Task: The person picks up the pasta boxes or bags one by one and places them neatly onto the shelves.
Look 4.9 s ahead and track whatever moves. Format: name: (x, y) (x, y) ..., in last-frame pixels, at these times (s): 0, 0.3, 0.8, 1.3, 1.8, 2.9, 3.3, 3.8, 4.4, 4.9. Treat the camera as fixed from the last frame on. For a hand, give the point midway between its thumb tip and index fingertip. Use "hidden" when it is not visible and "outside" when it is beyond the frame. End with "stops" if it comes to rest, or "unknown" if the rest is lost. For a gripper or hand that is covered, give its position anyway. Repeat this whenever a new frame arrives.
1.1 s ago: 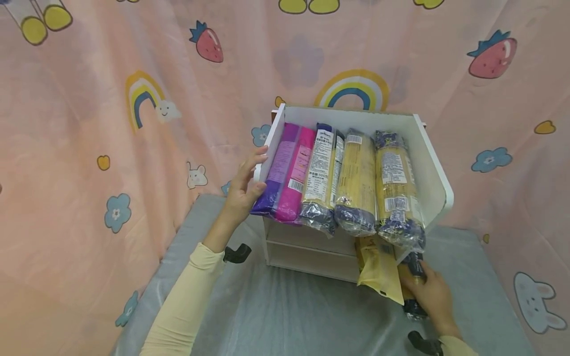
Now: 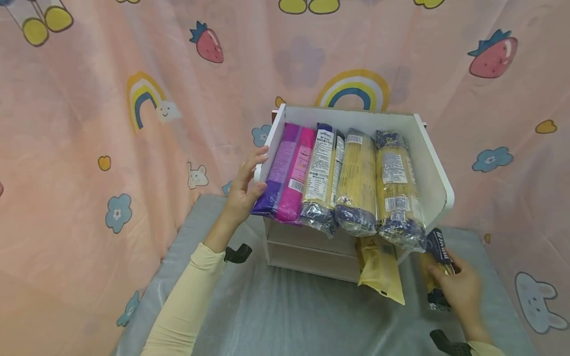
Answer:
La Sicilia spaghetti bag with navy label: (436, 263) (456, 244) (475, 218) (497, 186) (475, 160) (389, 176) (368, 197) (350, 231) (337, 267) (329, 286)
right hand: (445, 256) (465, 240) (491, 220) (527, 186) (503, 163) (425, 187) (406, 210) (386, 243) (370, 273) (361, 295)

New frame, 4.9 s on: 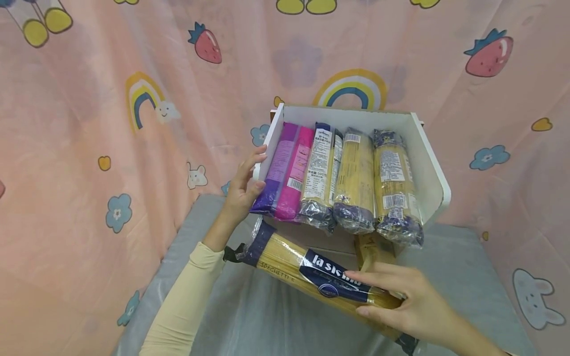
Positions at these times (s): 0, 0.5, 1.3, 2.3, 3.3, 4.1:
La Sicilia spaghetti bag with navy label: (328, 283) (330, 286) (343, 275) (356, 275) (347, 278) (347, 268)
right hand: (360, 292) (358, 293) (361, 278) (363, 282) (347, 284) (350, 274)

